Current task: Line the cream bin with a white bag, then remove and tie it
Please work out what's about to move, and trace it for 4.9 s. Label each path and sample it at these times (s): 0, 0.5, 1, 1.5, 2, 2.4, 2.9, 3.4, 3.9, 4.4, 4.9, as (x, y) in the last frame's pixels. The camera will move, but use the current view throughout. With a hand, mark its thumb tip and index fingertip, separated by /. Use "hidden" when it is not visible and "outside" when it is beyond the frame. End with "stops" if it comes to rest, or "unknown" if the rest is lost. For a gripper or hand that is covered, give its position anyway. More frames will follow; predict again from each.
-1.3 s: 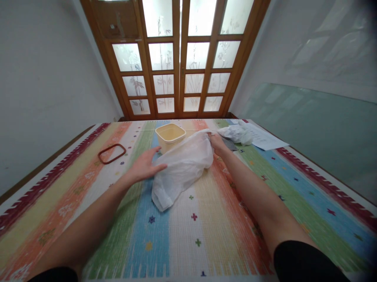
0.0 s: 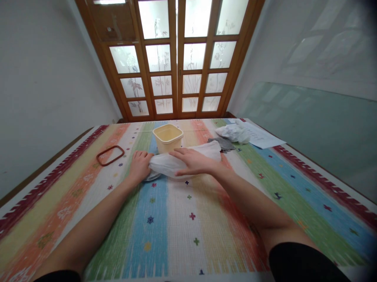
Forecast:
white plastic bag: (180, 163) (174, 162) (166, 158) (153, 159) (167, 165) (176, 173) (176, 176) (172, 167) (173, 171) (143, 169) (142, 171)
left hand: (150, 163)/(155, 157) (141, 158)/(145, 158) (137, 161)/(139, 149) (170, 177)/(172, 154) (158, 169)/(163, 162) (168, 183)/(171, 170) (167, 181)/(170, 162) (161, 167)/(156, 167) (168, 178)/(175, 164) (170, 173)/(169, 170) (174, 178)/(172, 162)
right hand: (176, 172)/(170, 152) (181, 167)/(179, 161) (184, 160)/(188, 153) (174, 167)/(174, 155) (177, 168)/(183, 160) (186, 152)/(190, 154) (193, 169)/(195, 170) (188, 148)/(191, 150) (183, 149)/(183, 152) (172, 178)/(174, 169) (180, 169)/(175, 165)

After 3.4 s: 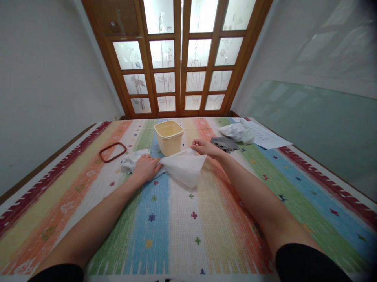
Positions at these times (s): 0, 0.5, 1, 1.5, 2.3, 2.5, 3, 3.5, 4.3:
white plastic bag: (174, 165) (175, 169) (145, 166) (144, 168) (167, 162) (169, 161) (171, 154) (145, 168) (170, 152)
left hand: (163, 165)/(158, 165) (169, 176)/(177, 162) (172, 171)/(171, 168) (176, 176)/(174, 160) (161, 166)/(162, 164) (159, 165)/(162, 163) (148, 159)/(150, 158) (172, 171)/(172, 154) (148, 157)/(149, 157)
right hand: (190, 147)/(194, 148) (185, 148)/(186, 150) (174, 176)/(176, 167) (182, 167)/(177, 163) (181, 165)/(175, 156) (186, 160)/(183, 158) (197, 151)/(195, 151) (181, 164)/(180, 162) (199, 150)/(198, 150)

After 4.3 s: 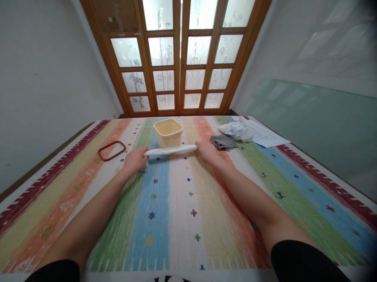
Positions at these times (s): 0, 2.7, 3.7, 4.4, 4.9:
white plastic bag: (170, 150) (160, 121) (165, 130) (171, 133) (172, 136)
cream plastic bin: (168, 136) (169, 144) (169, 147) (171, 148) (173, 150)
left hand: (148, 155)/(149, 156) (156, 128)/(152, 121) (149, 133)/(149, 135) (164, 129)/(161, 122) (163, 134)/(163, 125)
right hand: (198, 149)/(198, 149) (164, 133)/(161, 130) (178, 127)/(185, 134) (186, 129)/(184, 125) (178, 137)/(179, 131)

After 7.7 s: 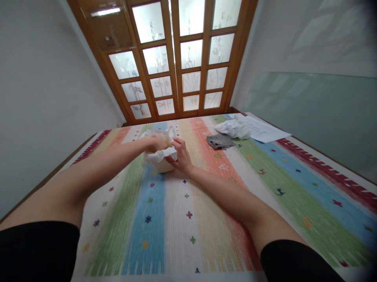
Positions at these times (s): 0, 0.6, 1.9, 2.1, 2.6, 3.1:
right hand: (165, 158)/(170, 144) (166, 158)/(169, 144) (161, 158)/(158, 131) (161, 158)/(158, 131) (164, 146)/(162, 128) (168, 138)/(165, 128)

